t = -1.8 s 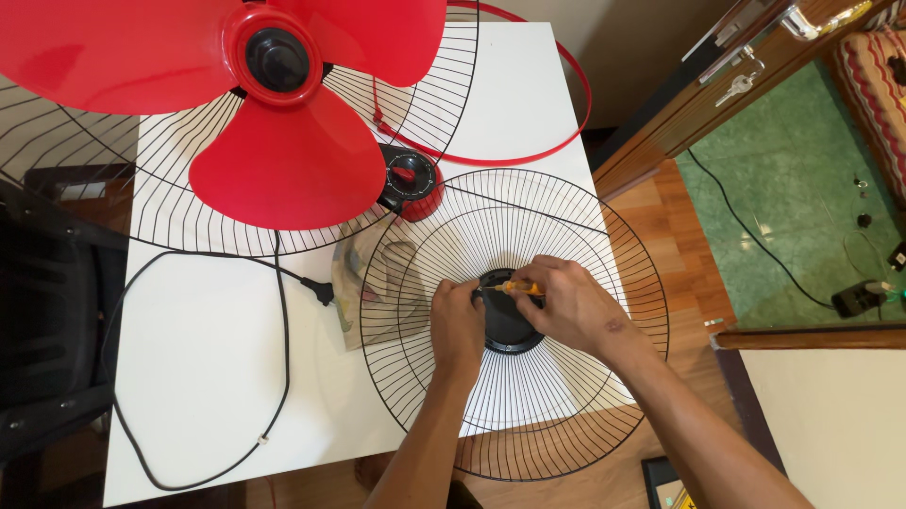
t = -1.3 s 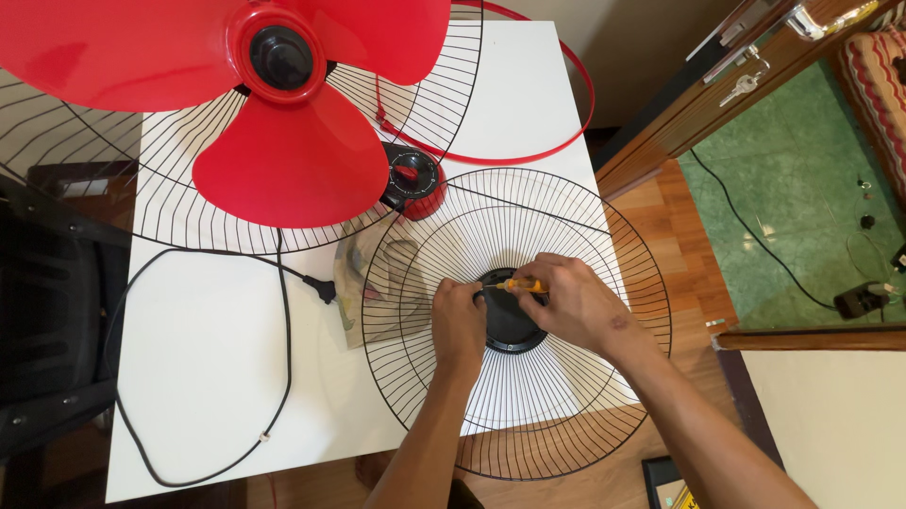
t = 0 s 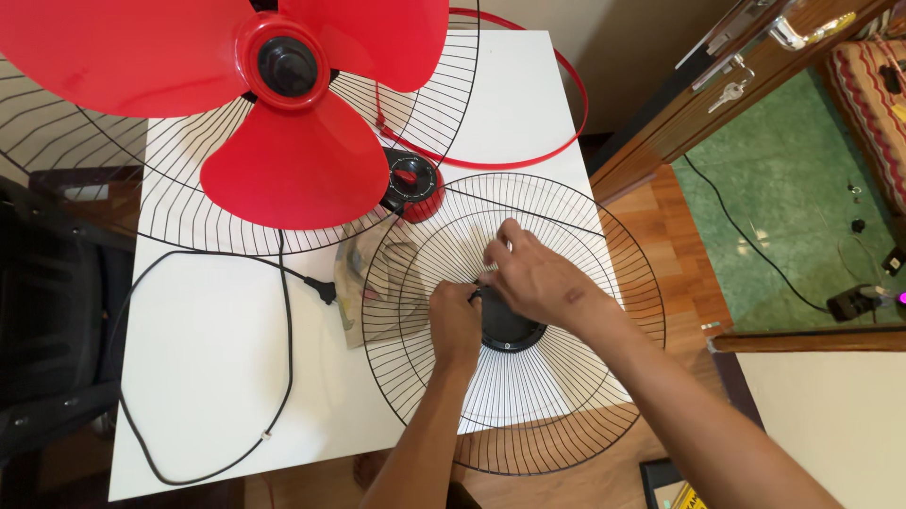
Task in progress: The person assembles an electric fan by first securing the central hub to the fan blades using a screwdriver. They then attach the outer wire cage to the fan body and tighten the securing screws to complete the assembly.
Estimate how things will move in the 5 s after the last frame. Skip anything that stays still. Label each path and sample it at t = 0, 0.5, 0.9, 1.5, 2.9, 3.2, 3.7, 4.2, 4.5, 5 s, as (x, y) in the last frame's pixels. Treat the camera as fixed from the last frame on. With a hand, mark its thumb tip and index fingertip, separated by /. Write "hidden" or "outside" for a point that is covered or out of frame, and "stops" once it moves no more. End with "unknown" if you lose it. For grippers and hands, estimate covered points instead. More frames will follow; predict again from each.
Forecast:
orange-handled screwdriver: (491, 274) (484, 281) (484, 287) (482, 295) (557, 349) (559, 350) (557, 346) (548, 344) (542, 339) (549, 347)
left hand: (478, 297)/(474, 288) (477, 303)/(474, 303) (480, 306)/(475, 300) (476, 304)/(466, 298) (519, 342)/(518, 333) (519, 340)/(518, 334) stops
right hand: (480, 277)/(494, 257) (481, 281)/(488, 266) (486, 287)/(492, 268) (484, 283)/(509, 290) (554, 349)/(560, 349) (555, 348)/(560, 348) (555, 341)/(562, 341) (542, 340)/(558, 318) (542, 327)/(554, 319) (549, 347)/(553, 329)

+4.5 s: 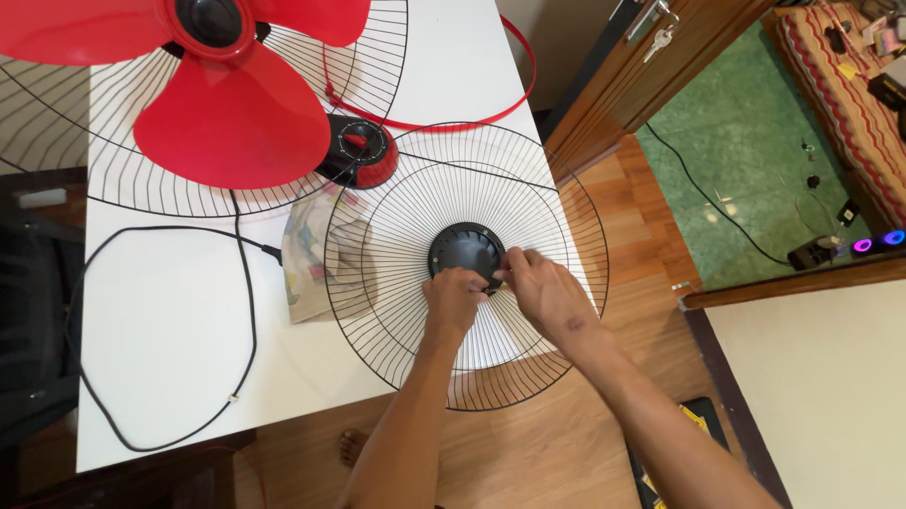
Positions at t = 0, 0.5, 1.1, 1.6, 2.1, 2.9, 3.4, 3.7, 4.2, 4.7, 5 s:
right hand: (502, 273)/(514, 264) (509, 288)/(512, 271) (494, 278)/(512, 282) (494, 274)/(520, 281) (501, 297)/(517, 277) (500, 280)/(520, 293) (500, 289)/(524, 298) (503, 291)/(525, 300) (503, 298)/(523, 304) (504, 304)/(523, 307) (499, 294)/(528, 298)

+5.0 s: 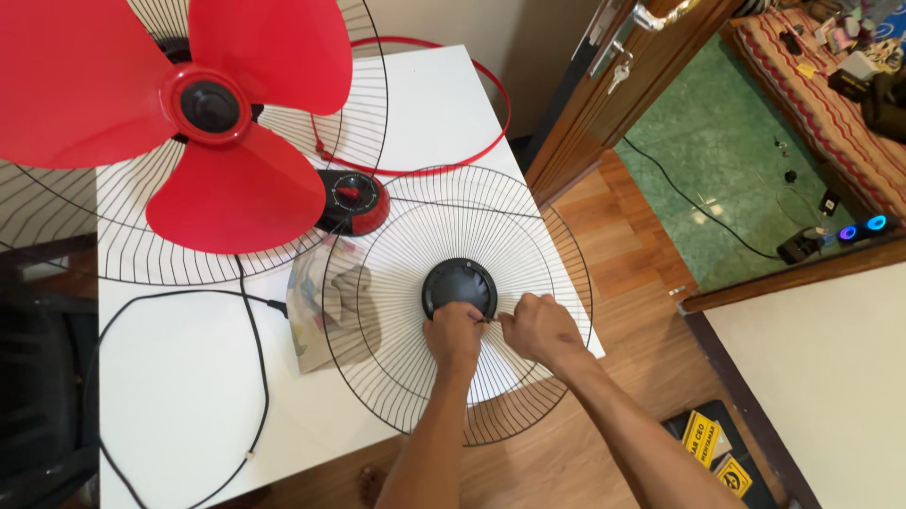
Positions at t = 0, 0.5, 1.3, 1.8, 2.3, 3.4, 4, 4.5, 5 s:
orange-handled screwdriver: (501, 320) (503, 318) (501, 273) (505, 263) (501, 264) (501, 262) (501, 261) (483, 257) (484, 255)
left hand: (487, 323)/(478, 320) (484, 323)/(477, 319) (483, 316)/(468, 309) (496, 295)/(472, 273) (497, 295)/(472, 272) (495, 295)/(471, 273) (496, 295)/(472, 274) (497, 294)/(465, 269) (496, 295)/(463, 269)
right hand: (500, 315)/(529, 315) (502, 310)/(526, 318) (493, 273)/(501, 271) (504, 261)/(504, 257) (504, 262)/(504, 257) (503, 262)/(500, 257) (504, 262)/(497, 259) (484, 259)/(495, 254) (476, 249)/(489, 239)

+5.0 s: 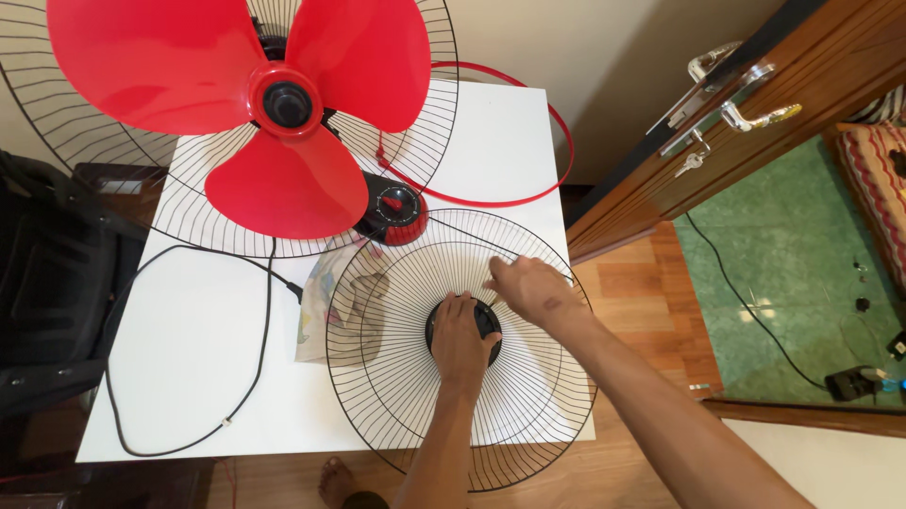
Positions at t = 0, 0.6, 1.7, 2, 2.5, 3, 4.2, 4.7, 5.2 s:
orange-handled screwdriver: (497, 297) (486, 300) (494, 305) (495, 304) (493, 305) (495, 309) (516, 312) stops
left hand: (497, 338)/(473, 302) (497, 340)/(471, 302) (494, 340)/(470, 303) (494, 338)/(473, 302) (488, 340)/(471, 302) (487, 345)/(473, 304) (489, 344)/(476, 295) (498, 365)/(482, 307) (499, 365)/(484, 307)
right hand: (490, 288)/(507, 283) (476, 301)/(492, 282) (495, 301)/(502, 292) (490, 297)/(514, 297) (491, 301)/(514, 301) (496, 307)/(513, 297) (511, 311)/(523, 316) stops

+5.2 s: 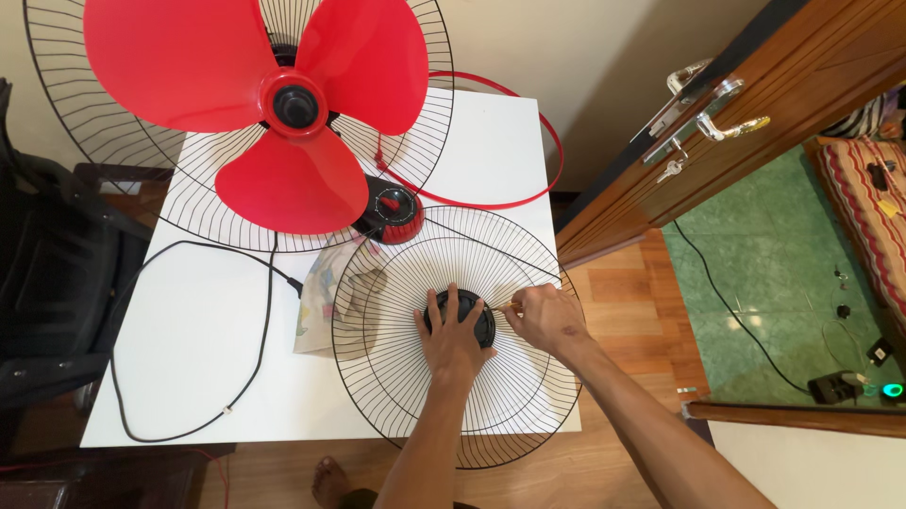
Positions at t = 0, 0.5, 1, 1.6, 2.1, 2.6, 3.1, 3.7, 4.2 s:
orange-handled screwdriver: (511, 308) (510, 306) (496, 303) (495, 299) (490, 296) stops
right hand: (506, 310)/(517, 313) (505, 307)/(516, 308) (497, 302)/(510, 303) (490, 290)/(505, 278) (482, 286)/(499, 283) (483, 298)/(502, 294) (483, 299)/(497, 294) (484, 296)/(501, 292) (488, 293)/(497, 288)

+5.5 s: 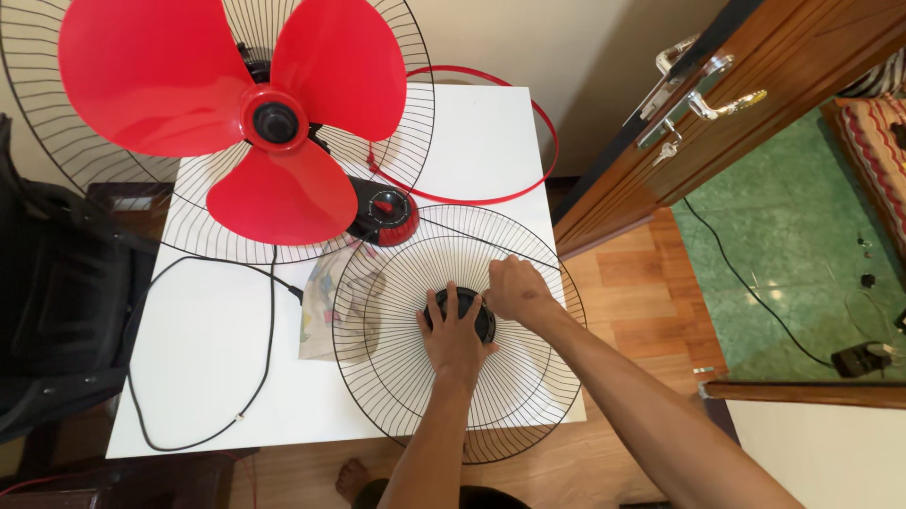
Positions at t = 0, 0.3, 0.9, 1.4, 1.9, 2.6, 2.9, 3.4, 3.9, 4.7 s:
orange-handled screwdriver: (488, 297) (489, 297) (415, 296) (282, 347) (296, 356) (292, 349) stops
red plastic rim ring: (464, 134) (464, 134) (464, 134) (464, 134) (464, 134) (464, 134) (464, 134) (466, 127) (541, 28) (503, 329)
left hand: (497, 351)/(479, 297) (500, 352)/(481, 295) (330, 315)/(324, 297) (276, 369)/(280, 357) (313, 336)/(318, 340) (334, 344)/(318, 311) (338, 352)/(316, 311) (396, 319)/(388, 286) (461, 260)/(454, 231) (400, 322)/(399, 304)
right hand: (489, 296)/(505, 283) (489, 293)/(508, 288) (424, 301)/(424, 291) (298, 373)/(297, 366) (366, 334)/(361, 319) (563, 283)/(569, 279) (527, 218)/(518, 211) (503, 194)/(504, 197) (533, 131)/(534, 132) (421, 409)/(421, 389)

